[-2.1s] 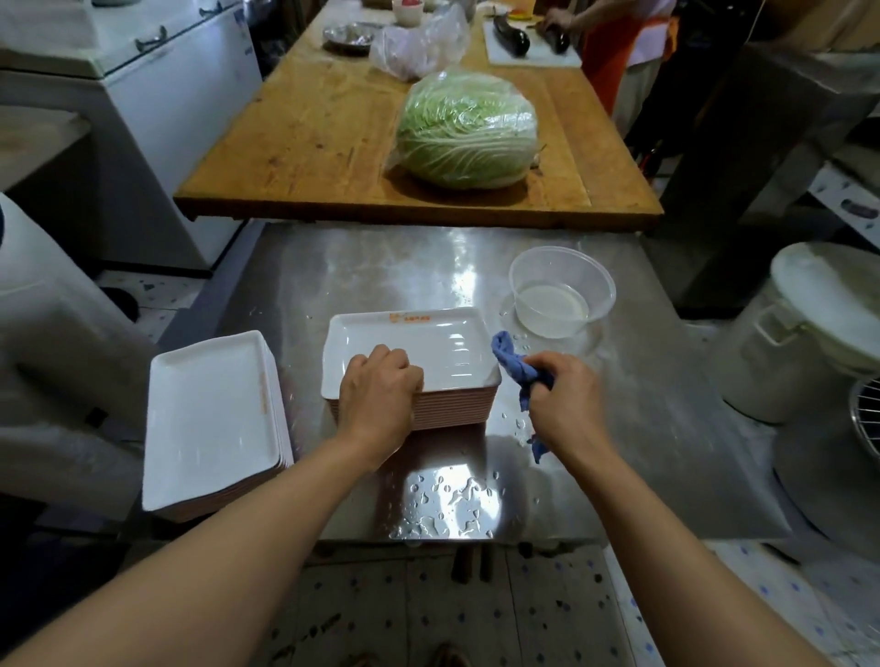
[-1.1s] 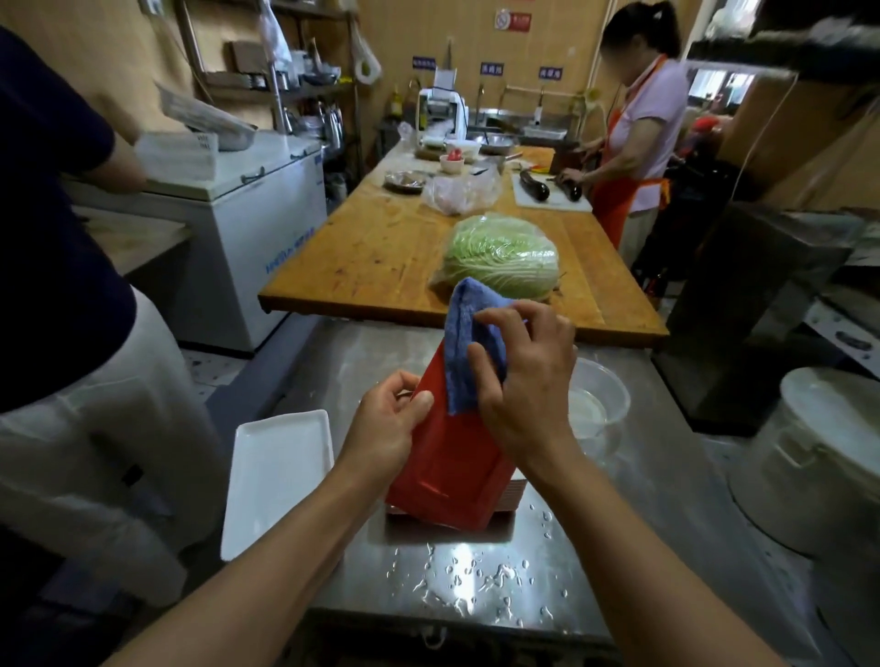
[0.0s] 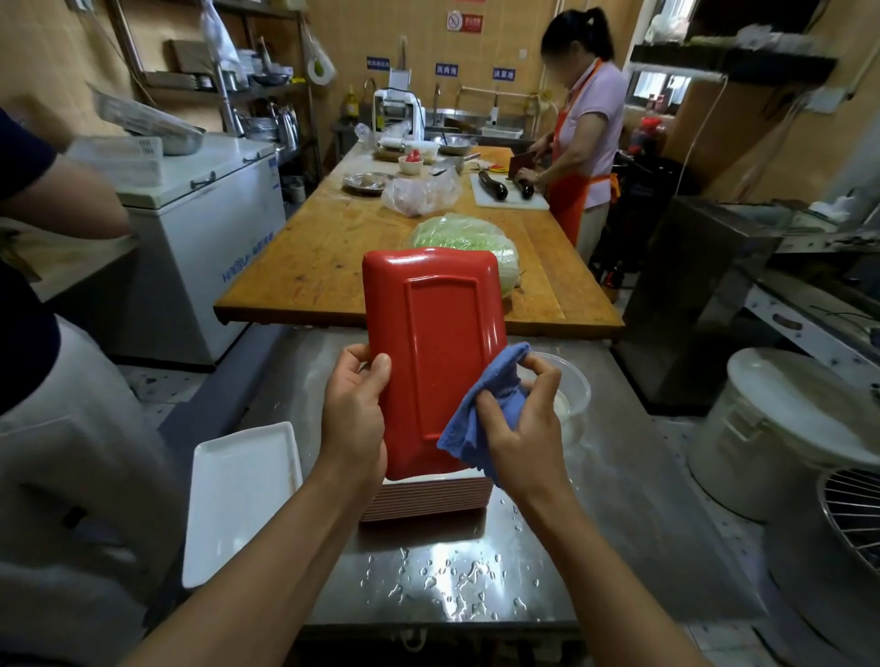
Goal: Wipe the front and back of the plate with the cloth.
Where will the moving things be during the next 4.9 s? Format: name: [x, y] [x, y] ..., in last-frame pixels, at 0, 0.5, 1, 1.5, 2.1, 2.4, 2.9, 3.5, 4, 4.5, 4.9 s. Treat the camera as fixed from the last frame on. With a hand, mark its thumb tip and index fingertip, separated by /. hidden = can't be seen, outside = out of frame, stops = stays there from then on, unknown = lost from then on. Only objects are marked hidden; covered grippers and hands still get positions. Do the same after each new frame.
blue cloth: [484, 410] [521, 386] [498, 369] [495, 366] [454, 373] [381, 376] [418, 369] [370, 404] [357, 427] [391, 437] [418, 435]
red and white rectangular plate: [436, 360] [448, 368] [451, 389] [418, 377] [425, 354] [416, 366] [341, 375] [233, 402] [246, 502] [251, 510] [249, 497]
left hand: [387, 354]/[393, 347] [397, 320]/[371, 283] [424, 386]/[414, 332] [377, 366]/[375, 329] [390, 346]/[381, 337] [357, 339]/[379, 363] [277, 343]/[293, 354] [208, 401]/[208, 409] [223, 558]/[238, 540] [257, 593]/[256, 548] [276, 564]/[257, 532]
right hand: [476, 389]/[508, 359] [499, 377]/[525, 342] [476, 361]/[478, 315] [493, 363]/[492, 322] [444, 414]/[445, 361] [359, 414]/[367, 358] [419, 370]/[424, 337] [370, 400]/[365, 386] [354, 421]/[348, 410] [388, 432]/[382, 415] [415, 429]/[410, 413]

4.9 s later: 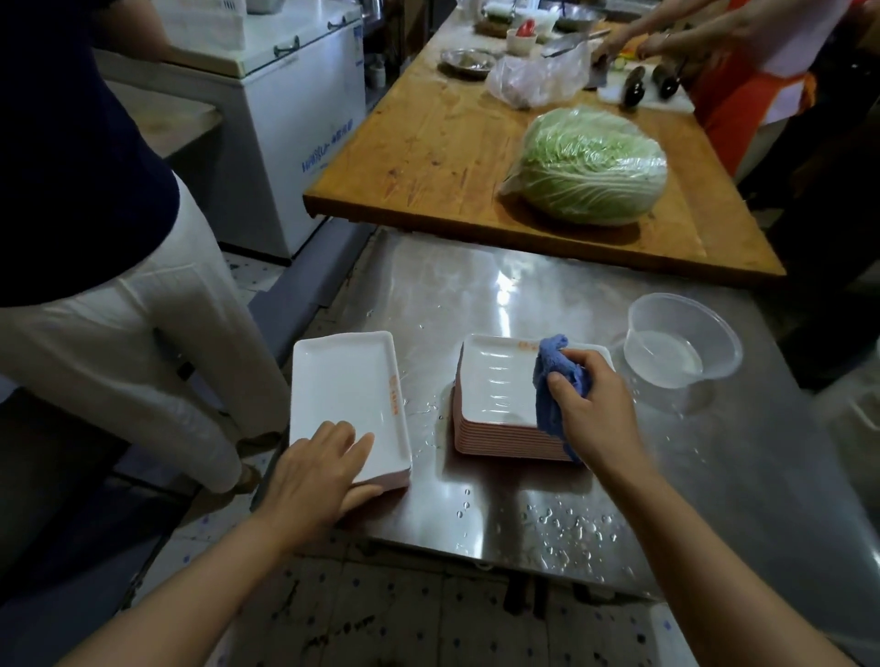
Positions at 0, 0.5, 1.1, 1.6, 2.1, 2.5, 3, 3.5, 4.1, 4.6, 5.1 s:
blue cloth: [555, 381] [599, 386] [650, 390] [737, 357] [831, 313] [832, 305] [832, 308] [808, 288] [626, 318] [601, 266] [559, 320]
red and white rectangular plate: [349, 408] [339, 390] stops
red and white rectangular plate: [529, 385] [527, 382] [541, 373] [606, 310] [732, 252] [766, 244] [783, 251] [724, 264] [592, 316] [603, 330] [677, 319]
left hand: [380, 485]/[360, 447] [474, 384]/[452, 372] [463, 376]/[459, 358] [525, 337]/[542, 303] [650, 273]/[657, 243] [677, 264]/[684, 232] [688, 269]/[700, 239] [630, 304]/[624, 262] [510, 352]/[504, 314] [520, 370]/[511, 319] [567, 326]/[556, 306]
right hand: [552, 372]/[548, 353] [596, 371]/[594, 354] [651, 371]/[650, 357] [740, 333]/[741, 319] [833, 295]/[836, 284] [836, 288]/[831, 278] [838, 290]/[833, 279] [807, 286]/[814, 266] [647, 347]/[633, 323] [606, 294]/[606, 253] [585, 327]/[552, 299]

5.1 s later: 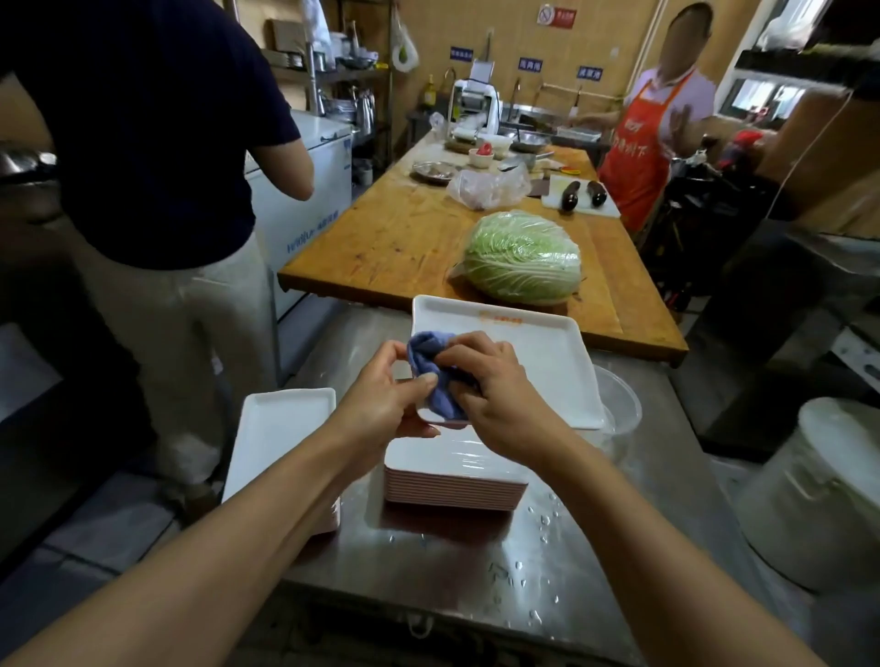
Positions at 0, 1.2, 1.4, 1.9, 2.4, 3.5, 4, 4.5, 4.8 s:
blue cloth: [435, 367] [477, 347] [493, 325] [545, 380] [559, 388] [641, 315] [532, 275] [560, 343] [580, 377]
red and white rectangular plate: [503, 364] [536, 360] [534, 361] [503, 357] [495, 350] [522, 371] [510, 380] [494, 328] [498, 325]
left hand: [439, 372]/[433, 357] [447, 359]/[454, 345] [443, 361]/[450, 350] [426, 371]/[432, 352] [412, 364]/[419, 349] [510, 387]/[516, 347] [517, 375]/[519, 327] [496, 329]/[478, 292] [500, 325]/[485, 300]
right hand: [452, 373]/[430, 352] [485, 367]/[476, 343] [504, 350]/[502, 318] [573, 383]/[553, 377] [585, 424]/[578, 396] [662, 327]/[639, 289] [547, 297]/[547, 240] [547, 369]/[582, 301] [556, 374]/[584, 314]

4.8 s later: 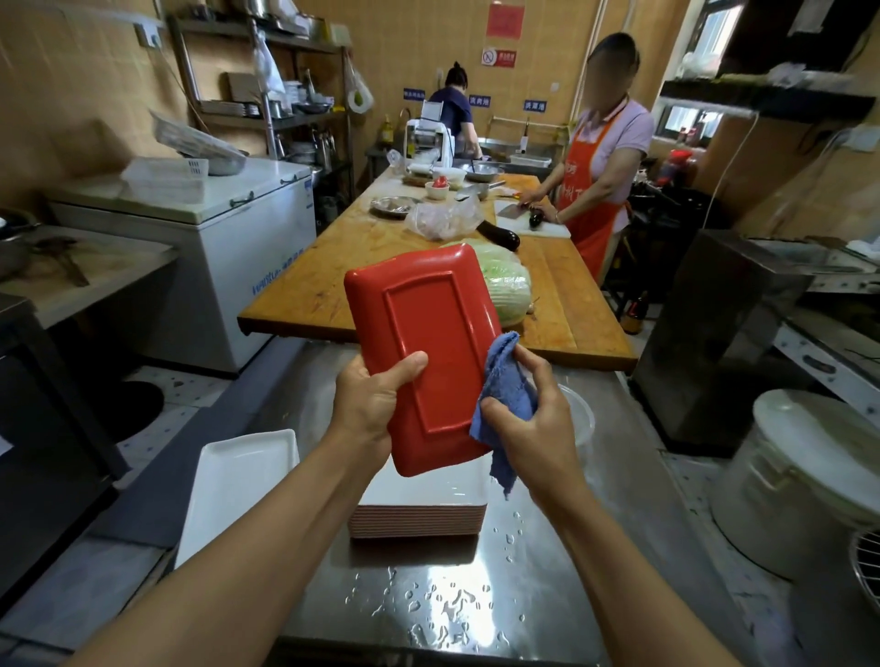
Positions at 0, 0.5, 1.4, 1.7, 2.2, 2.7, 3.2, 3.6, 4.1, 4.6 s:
blue cloth: [503, 399] [542, 396] [474, 389] [393, 382] [427, 365] [385, 405] [340, 423] [355, 431] [393, 433] [411, 438]
red and white rectangular plate: [426, 358] [447, 401] [446, 373] [435, 379] [346, 389] [267, 417] [223, 454] [236, 488] [240, 507] [242, 498]
left hand: [428, 357]/[414, 335] [413, 382]/[416, 350] [407, 365]/[409, 367] [379, 354]/[396, 372] [290, 364]/[303, 369] [201, 401]/[212, 401] [222, 485]/[213, 480] [203, 566]/[213, 553] [212, 608]/[225, 569] [284, 558]/[245, 530]
right hand: [484, 398]/[500, 341] [524, 416]/[515, 352] [463, 429]/[467, 378] [376, 412]/[384, 355] [420, 383]/[431, 343] [389, 412]/[380, 412] [339, 424]/[332, 422] [357, 428]/[344, 424] [390, 429]/[381, 422] [409, 436]/[400, 428]

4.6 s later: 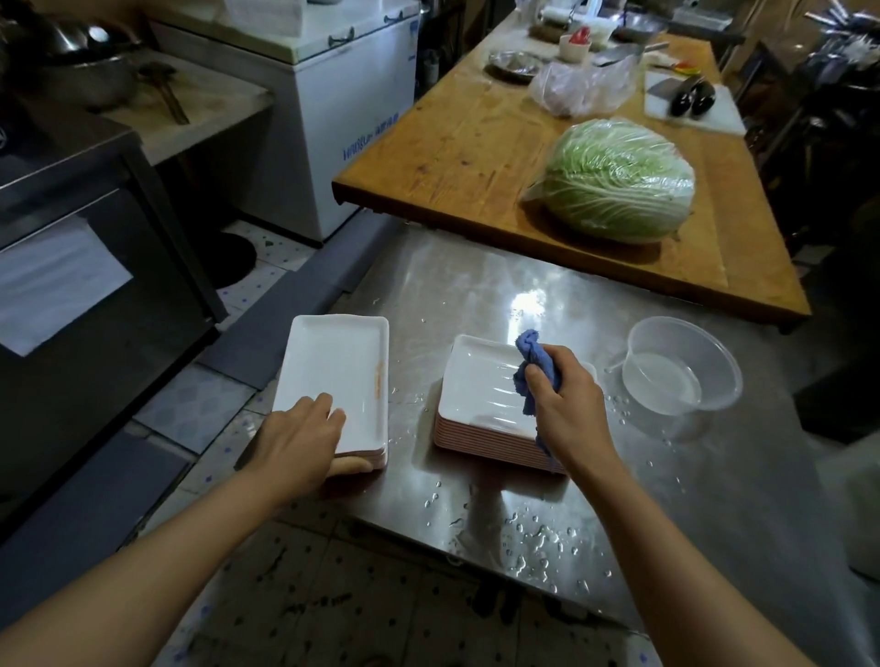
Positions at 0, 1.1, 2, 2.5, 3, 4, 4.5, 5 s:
blue cloth: [533, 367] [672, 388] [824, 390] [826, 387] [813, 392] [573, 319] [708, 351] [645, 327]
red and white rectangular plate: [506, 389] [537, 381] [729, 301] [761, 302] [726, 310] [698, 402] [659, 391] [670, 371]
left hand: [372, 455]/[334, 416] [458, 394]/[459, 367] [644, 306]/[665, 275] [676, 303]/[694, 272] [634, 316]/[645, 282] [560, 409]/[570, 361] [541, 398]/[549, 353] [551, 376]/[551, 338]
right hand: [531, 364]/[522, 352] [672, 377]/[662, 365] [828, 375]/[822, 365] [831, 377]/[823, 364] [826, 380]/[811, 365] [584, 354]/[585, 302] [728, 352]/[723, 332] [651, 352]/[653, 304]

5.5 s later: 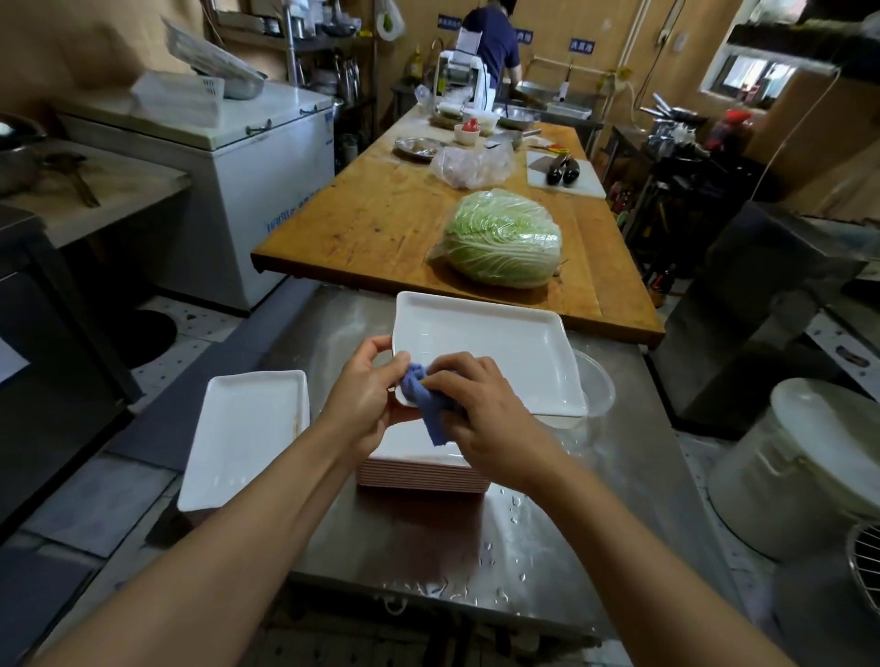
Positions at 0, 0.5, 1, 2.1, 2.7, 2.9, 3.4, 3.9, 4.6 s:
blue cloth: [428, 397] [531, 391] [521, 376] [542, 321] [490, 308] [497, 311] [533, 377] [570, 371] [547, 358]
red and white rectangular plate: [487, 355] [469, 351] [450, 341] [458, 375] [447, 394] [455, 379] [452, 328] [475, 375] [467, 350]
left hand: [407, 352]/[411, 338] [385, 348]/[396, 335] [369, 340]/[388, 324] [461, 385]/[463, 355] [447, 391]/[441, 359] [450, 369]/[440, 344] [451, 322]/[448, 302] [440, 363]/[439, 340] [427, 338]/[428, 333]
right hand: [440, 405]/[418, 377] [556, 420]/[540, 390] [548, 424]/[529, 380] [537, 330]/[529, 286] [500, 316]/[503, 273] [492, 326]/[508, 275] [509, 373]/[530, 314] [557, 389]/[538, 325] [540, 389]/[544, 334]

